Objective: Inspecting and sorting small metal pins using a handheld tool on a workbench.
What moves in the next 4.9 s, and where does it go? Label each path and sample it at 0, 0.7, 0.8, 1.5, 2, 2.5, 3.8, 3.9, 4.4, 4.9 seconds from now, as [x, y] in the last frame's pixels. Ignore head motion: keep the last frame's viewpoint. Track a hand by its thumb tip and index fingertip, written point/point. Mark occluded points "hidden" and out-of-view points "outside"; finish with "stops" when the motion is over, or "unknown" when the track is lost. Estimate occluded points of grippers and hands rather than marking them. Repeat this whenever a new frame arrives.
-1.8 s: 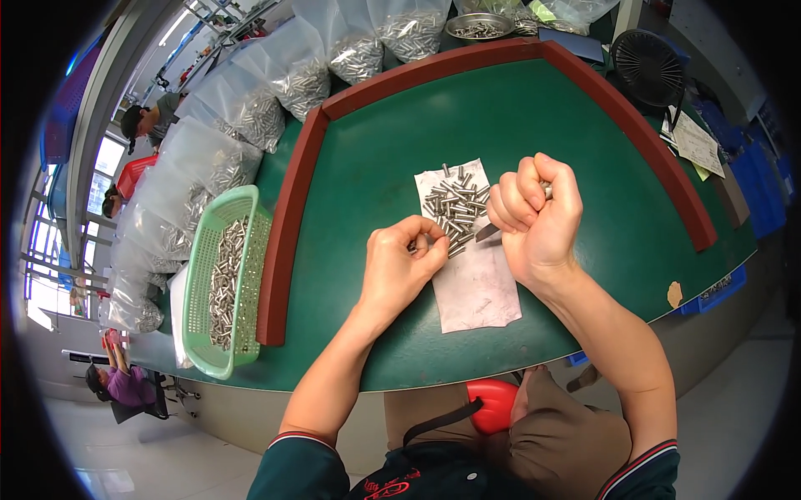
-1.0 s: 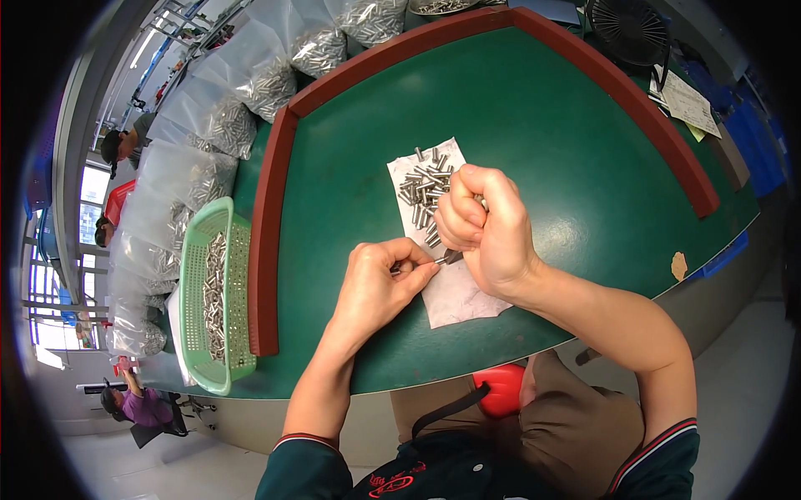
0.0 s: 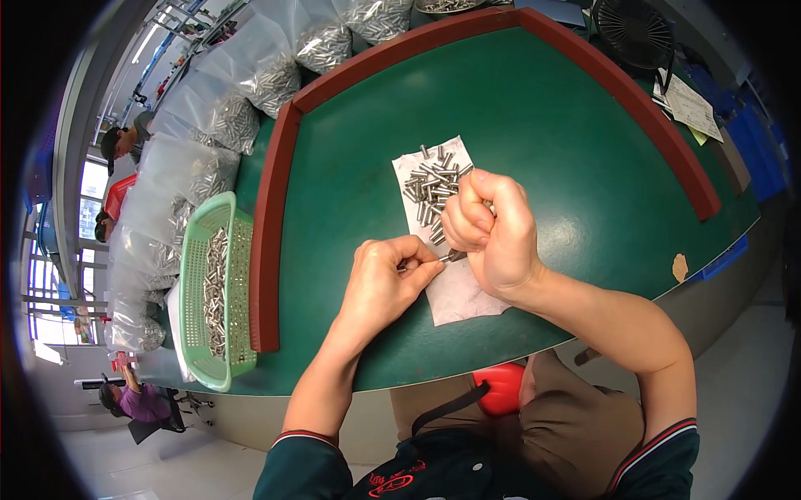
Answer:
metal scraper tool with flat blade: [457, 255] [455, 253] [456, 252] [454, 259] [504, 156] [500, 164] [486, 188] [469, 210] [448, 258] [447, 257]
small steel pin: [444, 259] [401, 220] [400, 214] hidden hidden hidden hidden hidden hidden hidden
small steel pin: hidden hidden hidden hidden hidden hidden [408, 223] [434, 246] [439, 259] [440, 258]
left hand: [431, 267]/[422, 267] [389, 221]/[398, 218] [386, 214]/[402, 214] [219, 234]/[193, 232] [379, 181]/[374, 179] [411, 157]/[415, 146] [404, 234]/[406, 228] [424, 255]/[419, 249] [431, 262]/[422, 259] [431, 263]/[422, 261]
right hand: [474, 172]/[491, 223] [479, 171]/[495, 220] [479, 168]/[496, 217] [488, 162]/[508, 215] [555, 85]/[567, 121] [546, 90]/[561, 128] [535, 98]/[551, 146] [520, 113]/[536, 170] [475, 172]/[491, 229] [476, 168]/[489, 224]

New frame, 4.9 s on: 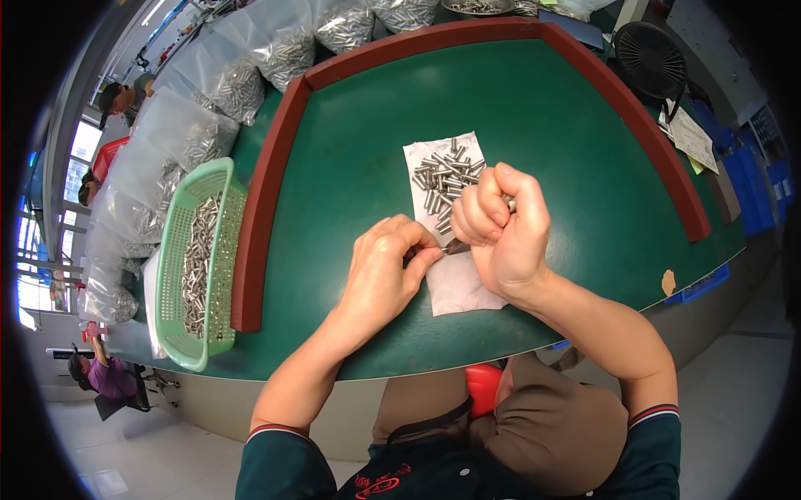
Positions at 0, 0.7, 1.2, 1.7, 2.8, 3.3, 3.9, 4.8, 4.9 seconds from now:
metal scraper tool with flat blade: [458, 246] [460, 230] [475, 217] [488, 204] [464, 249] [460, 252] [485, 214] [478, 223] [477, 223]
small steel pin: [442, 250] [421, 231] hidden hidden hidden hidden hidden hidden hidden
small steel pin: hidden hidden hidden [449, 212] [444, 254] [445, 252] [405, 227] hidden hidden
left hand: [432, 253]/[423, 251] [415, 232]/[412, 231] [423, 207]/[424, 201] [440, 215]/[441, 206] [434, 256]/[426, 252] [434, 255]/[425, 250] [412, 208]/[417, 219] [429, 237]/[424, 226] [427, 237]/[421, 226]
right hand: [497, 163]/[503, 219] [515, 147]/[522, 202] unknown

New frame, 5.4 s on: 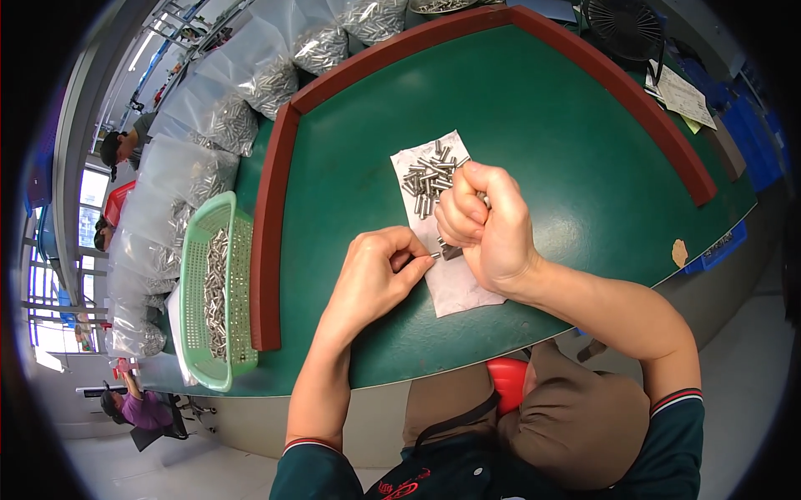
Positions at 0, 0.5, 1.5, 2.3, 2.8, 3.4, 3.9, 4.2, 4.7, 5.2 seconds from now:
metal scraper tool with flat blade: [452, 251] [456, 239] [464, 214] [474, 205] [453, 242] [447, 248] [444, 250] [442, 252] [442, 249] [458, 213]
small steel pin: [436, 255] [435, 255] [388, 243] hidden hidden hidden hidden hidden hidden hidden
small steel pin: hidden hidden hidden [434, 239] [436, 251] [436, 252] [435, 249] [407, 224] [401, 213] [403, 218]
left hand: [423, 261]/[411, 263] [424, 261]/[413, 265] [399, 213]/[410, 224] [430, 227]/[419, 233] [421, 258]/[410, 255] [421, 259]/[413, 258] [422, 255]/[413, 256] [395, 229]/[395, 231] [390, 212]/[411, 204] [396, 216]/[414, 203]

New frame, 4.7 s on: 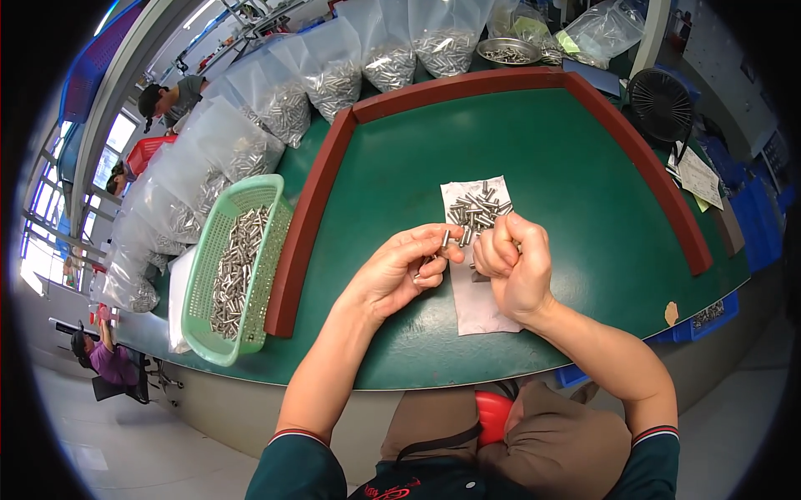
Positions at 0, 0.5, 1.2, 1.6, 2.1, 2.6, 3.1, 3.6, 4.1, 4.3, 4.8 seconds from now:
metal scraper tool with flat blade: [481, 276] [501, 249] [508, 244] [501, 249] [507, 244] [512, 240] [512, 240] [493, 258] [492, 268] stops
small steel pin: [446, 239] [446, 243] [441, 250] [446, 257] [442, 262] hidden hidden hidden hidden hidden hidden
left hand: [438, 236]/[455, 233] [441, 240]/[457, 233] [435, 226]/[453, 241] [444, 241]/[453, 248] [443, 236]/[448, 254] [454, 235]/[448, 263] [472, 257]/[460, 256] [450, 271]/[443, 267] [451, 276]/[447, 272] stops
right hand: [509, 214]/[514, 260] [554, 190]/[552, 237] [563, 183]/[562, 230] [561, 186]/[561, 236] unknown

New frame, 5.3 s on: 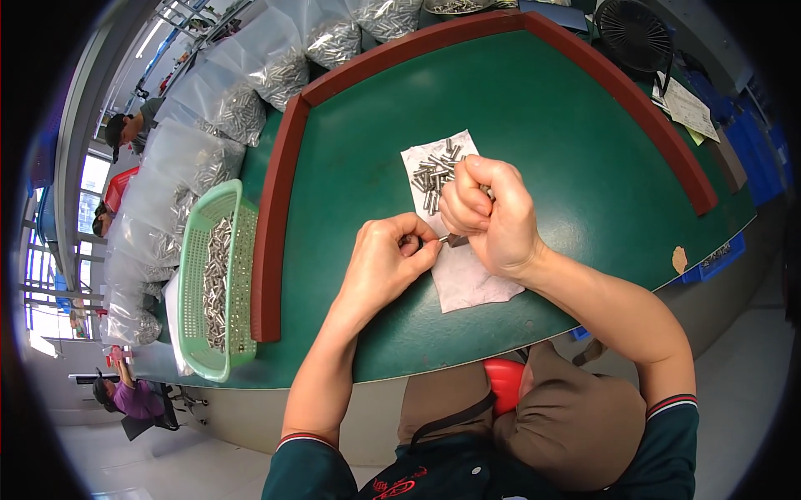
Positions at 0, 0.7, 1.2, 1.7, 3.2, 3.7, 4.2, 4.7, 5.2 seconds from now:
metal scraper tool with flat blade: [458, 240] [453, 225] [489, 218] [489, 220] [463, 187] [465, 211] [479, 188] [492, 173] [461, 215]
small steel pin: [443, 239] [439, 233] [413, 207] [408, 206] hidden hidden hidden hidden hidden
small steel pin: hidden hidden [457, 216] [457, 216] [449, 215] [443, 221] [396, 201] [407, 200] [437, 234]
left hand: [429, 245]/[421, 246] [425, 240]/[420, 241] [403, 208]/[410, 201] [402, 202]/[416, 201] [444, 224]/[432, 221] [431, 230]/[424, 227] [395, 200]/[403, 196] [404, 192]/[420, 190] [442, 235]/[431, 231]
right hand: [469, 157]/[490, 207] [486, 138]/[506, 193] [470, 142]/[503, 187] [464, 143]/[498, 188] [458, 99]/[484, 151] [480, 130]/[495, 179] [500, 96]/[524, 133] [516, 89]/[540, 123] [494, 127]/[515, 179]

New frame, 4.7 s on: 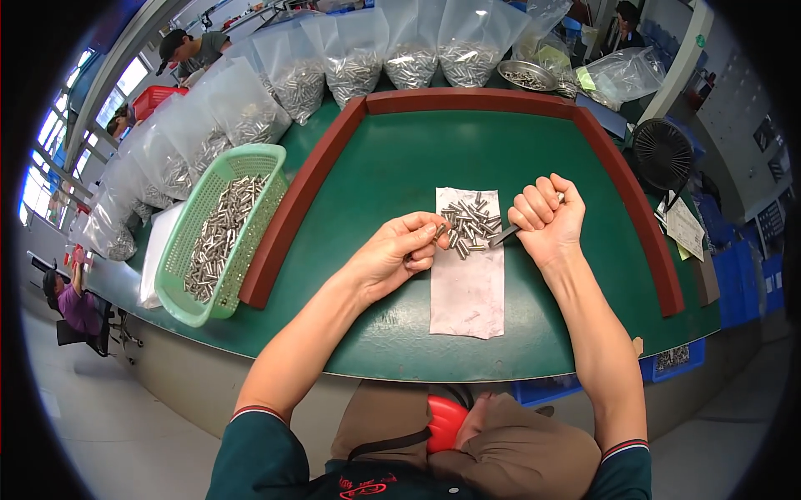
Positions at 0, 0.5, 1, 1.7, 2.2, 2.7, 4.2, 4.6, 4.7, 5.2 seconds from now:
metal scraper tool with flat blade: [504, 235] [475, 259] [470, 262] [496, 242] [470, 263] [468, 263] [494, 240] [494, 240] [493, 240] [489, 245]
small steel pin: [441, 231] [449, 267] [450, 266] [452, 265] [453, 265] hidden [446, 243] [442, 243] hidden hidden
left hand: [432, 224]/[444, 228] [447, 271]/[437, 264] unknown
right hand: [549, 176]/[556, 208] [525, 201]/[526, 245] [515, 204]/[513, 243] [527, 188]/[528, 234] [520, 204]/[516, 241] [516, 202]/[514, 241] [547, 182]/[549, 214] [546, 182]/[549, 214] [545, 181]/[547, 214] [538, 184]/[539, 219]

